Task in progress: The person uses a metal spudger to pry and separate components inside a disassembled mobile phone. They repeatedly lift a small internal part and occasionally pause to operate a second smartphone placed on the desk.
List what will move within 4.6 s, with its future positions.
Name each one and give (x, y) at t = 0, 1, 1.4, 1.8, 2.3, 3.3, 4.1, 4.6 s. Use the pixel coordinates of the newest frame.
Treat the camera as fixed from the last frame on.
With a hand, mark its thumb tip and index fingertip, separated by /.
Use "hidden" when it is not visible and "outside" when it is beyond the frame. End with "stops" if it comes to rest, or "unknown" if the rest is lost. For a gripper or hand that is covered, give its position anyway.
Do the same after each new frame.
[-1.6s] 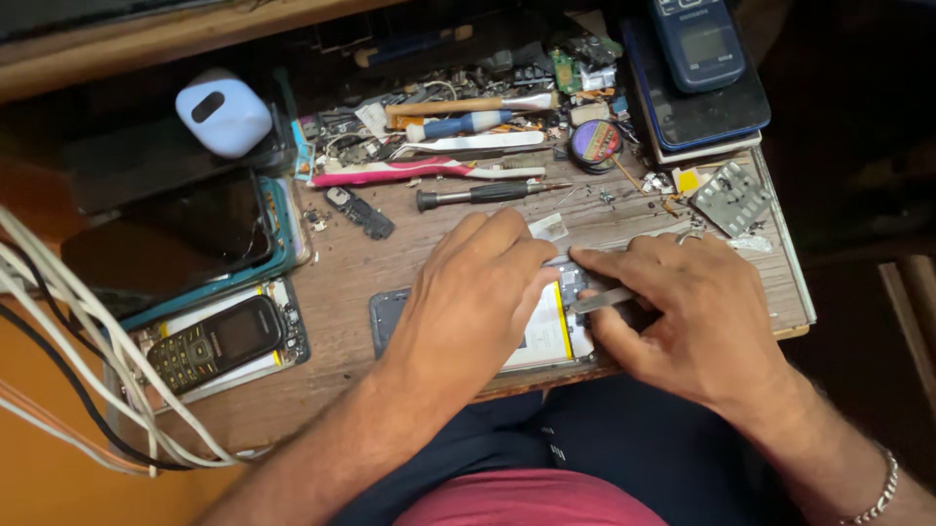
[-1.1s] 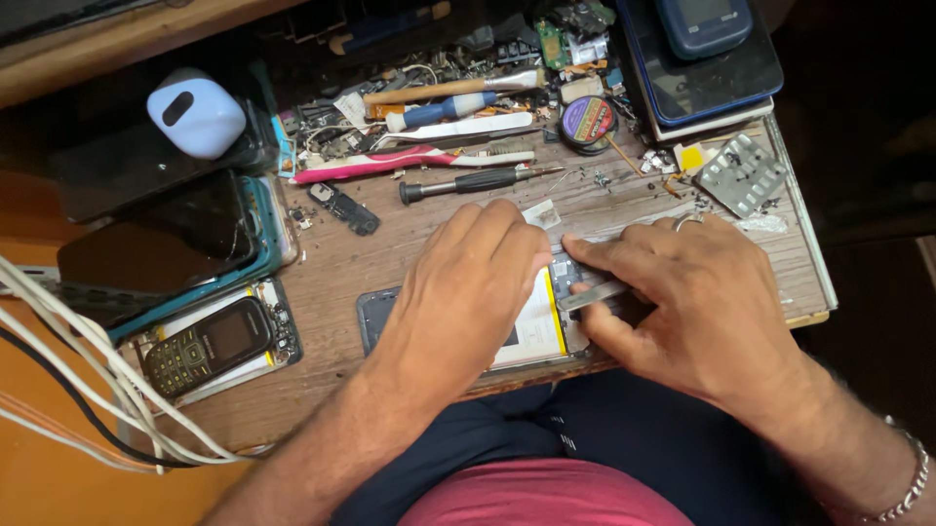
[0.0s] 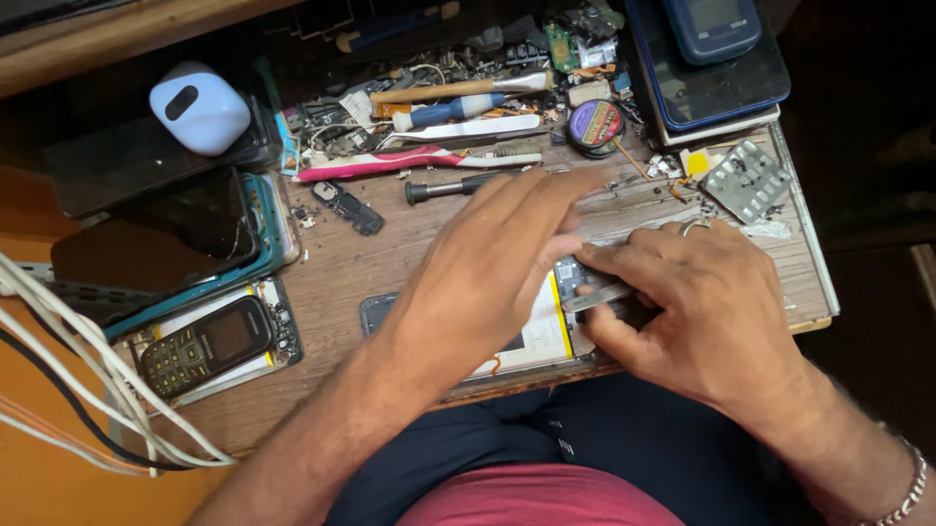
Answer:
thin metal spudger: (607, 295) (650, 222) (657, 219) (656, 217) (647, 219) stops
left hand: (574, 249)/(581, 188) (456, 398)/(429, 267) (449, 389)/(428, 262) (448, 385)/(429, 260) (452, 390)/(429, 258) stops
right hand: (603, 310)/(593, 260) (607, 233)/(608, 216) (614, 226)/(617, 220) (609, 224)/(616, 223) (600, 225)/(599, 226) stops

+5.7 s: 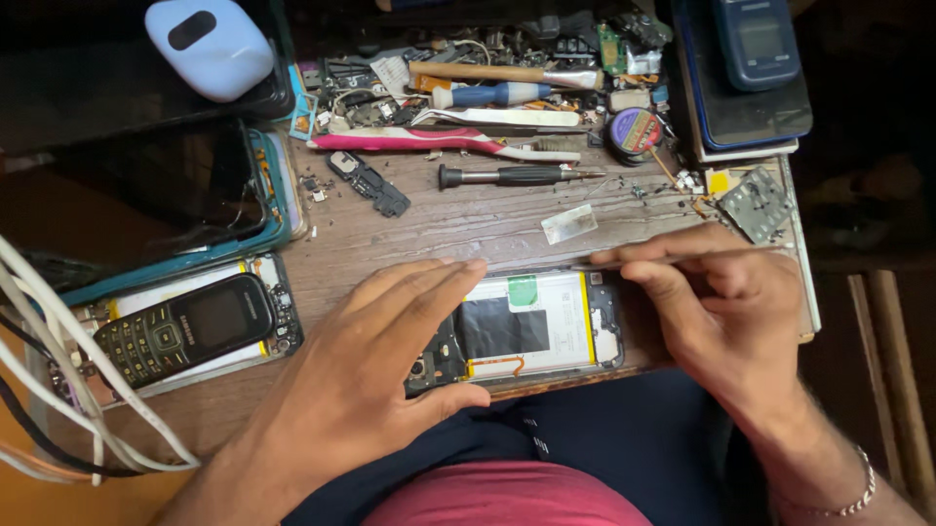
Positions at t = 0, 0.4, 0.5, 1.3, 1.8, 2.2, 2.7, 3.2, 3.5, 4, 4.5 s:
thin metal spudger: (687, 259) (693, 254) (694, 253) (700, 248) (685, 265) (690, 251) (688, 252) (688, 258) (785, 241) (627, 286) (624, 284)
left hand: (483, 407)/(474, 264) (483, 409)/(471, 265) (483, 406)/(471, 264) (482, 404)/(472, 264) (480, 406)/(472, 260) (478, 403)/(467, 259) (503, 390)/(489, 245) (578, 277)/(571, 272) (554, 272)/(569, 266) (551, 269)/(561, 263) (550, 263)/(553, 260)
right hand: (636, 259)/(635, 258) (645, 258)/(644, 252) (643, 256)/(642, 251) (653, 251)/(655, 246) (632, 264)/(631, 259) (641, 255)/(642, 246) (645, 259)/(644, 242) (639, 269)/(636, 251) (713, 258)/(700, 244) (612, 299)/(606, 267) (608, 301)/(605, 268)

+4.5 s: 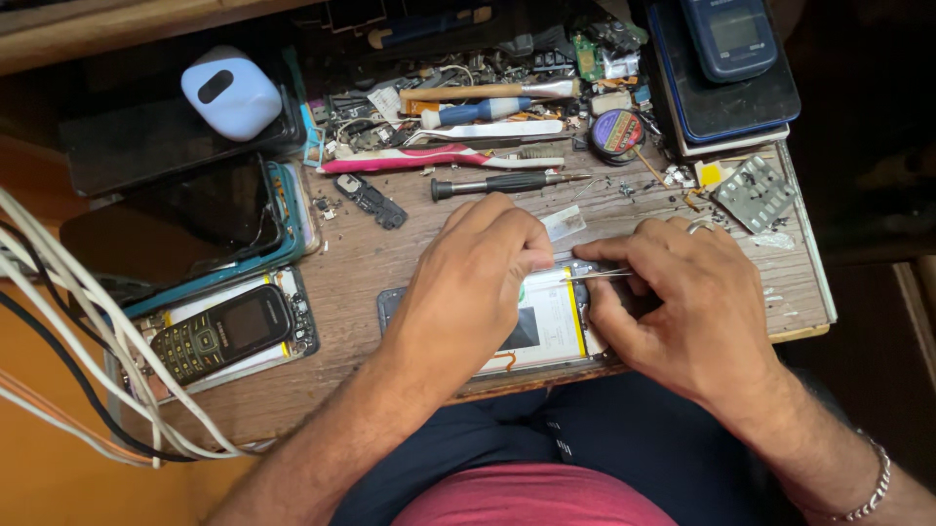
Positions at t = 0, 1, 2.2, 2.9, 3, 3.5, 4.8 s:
thin metal spudger: (607, 273) (606, 276) (587, 273) (600, 269) (600, 270) (599, 267) outside
left hand: (529, 258)/(531, 254) (530, 258)/(523, 258) (500, 247)/(505, 250) (470, 222)/(466, 223) (468, 221)/(464, 221) (439, 222)/(434, 218) (648, 281)/(698, 260)
right hand: (594, 291)/(588, 259) (599, 294)/(591, 258) (591, 293)/(592, 264) (612, 288)/(615, 265) (612, 290)/(616, 266) (613, 286)/(615, 266) (866, 239)/(864, 207)

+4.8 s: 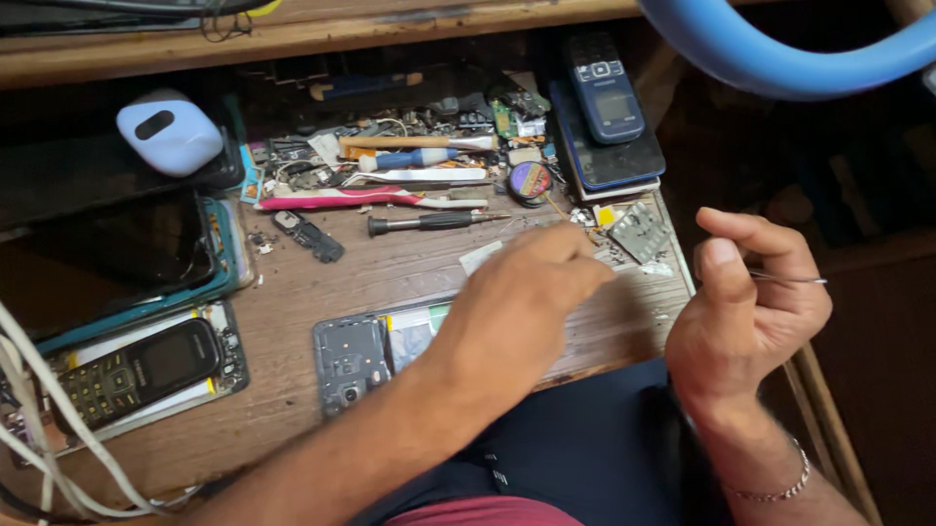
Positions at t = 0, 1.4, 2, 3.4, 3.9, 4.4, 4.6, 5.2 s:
thin metal spudger: (768, 278) outside outside outside outside (843, 379) (666, 301) (557, 254)
left hand: (572, 288)/(608, 268) (569, 366)/(586, 347) (410, 369)/(424, 350) unknown
right hand: (720, 246)/(715, 223) outside outside outside outside (782, 334)/(732, 327) (631, 272)/(601, 292) (519, 266)/(518, 262)

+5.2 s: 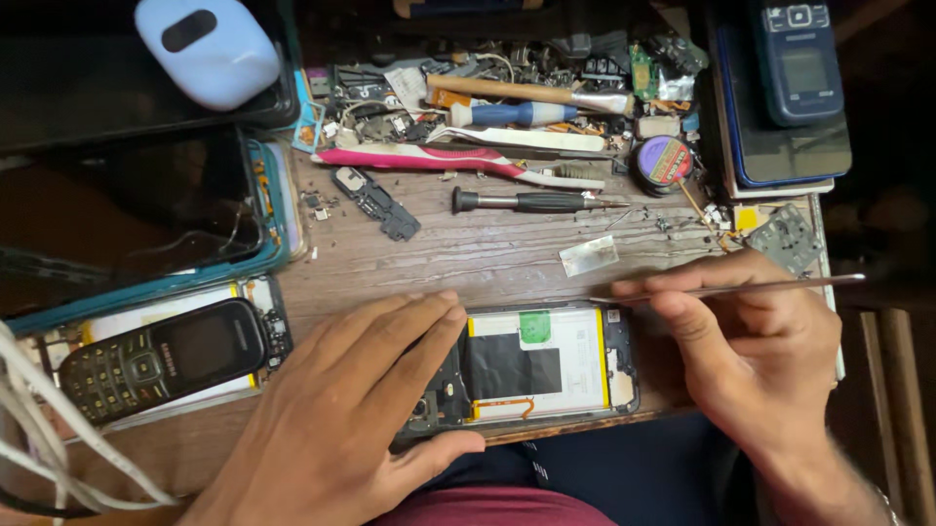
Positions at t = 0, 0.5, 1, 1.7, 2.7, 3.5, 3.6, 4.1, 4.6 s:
thin metal spudger: (727, 289) (700, 299) (683, 302) (682, 306) (682, 305) (682, 303) (696, 301) (623, 351) (621, 352)
left hand: (472, 457)/(455, 316) (474, 450)/(455, 314) (479, 457)/(459, 318) (477, 454)/(460, 320) (476, 460)/(458, 321) (539, 386)/(549, 324) (570, 370)/(579, 323) (578, 344)/(571, 335) (572, 339)/(564, 322)
right hand: (664, 291)/(664, 285) (634, 300)/(635, 299) (624, 303)/(624, 306) (619, 307)/(617, 303) (614, 311)/(608, 307) (626, 314)/(619, 306) (640, 315)/(637, 305) (619, 364)/(623, 323) (610, 366)/(623, 325)

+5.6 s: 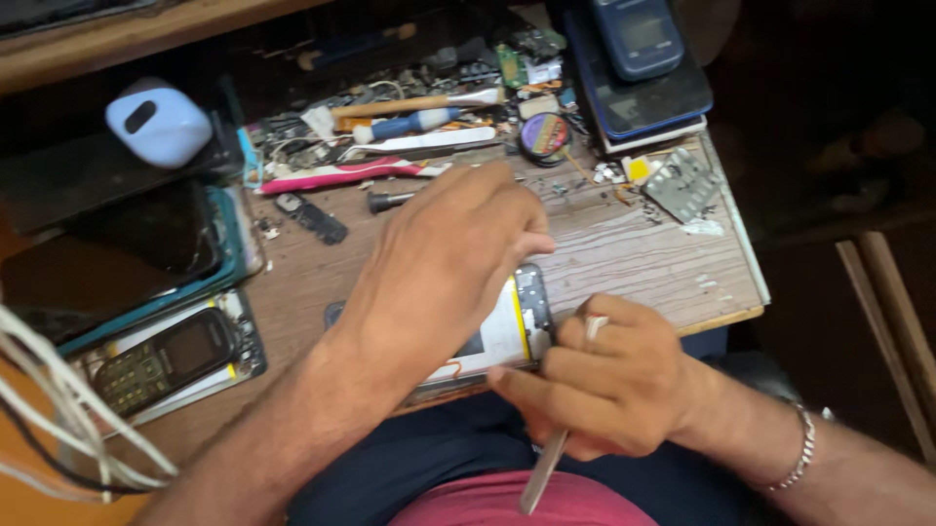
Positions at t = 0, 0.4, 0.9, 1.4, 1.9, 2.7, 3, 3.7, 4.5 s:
thin metal spudger: (550, 459) (555, 456) (588, 450) (576, 264) (552, 239) (551, 236) (552, 245) (566, 230) hidden
left hand: (547, 253)/(524, 233) (670, 238)/(636, 217) (453, 277)/(443, 261) (413, 407)/(371, 287) (407, 395)/(366, 278) (407, 393)/(371, 278) (409, 391)/(372, 277) (414, 399)/(375, 286) (463, 312)/(456, 289)
right hand: (520, 413)/(503, 366) (523, 410)/(508, 368) (550, 420)/(519, 370) (524, 278)/(519, 256) (506, 260)/(501, 251) (499, 257)/(494, 249) (502, 259)/(494, 252) (514, 253)/(511, 248) (518, 329)/(501, 298)

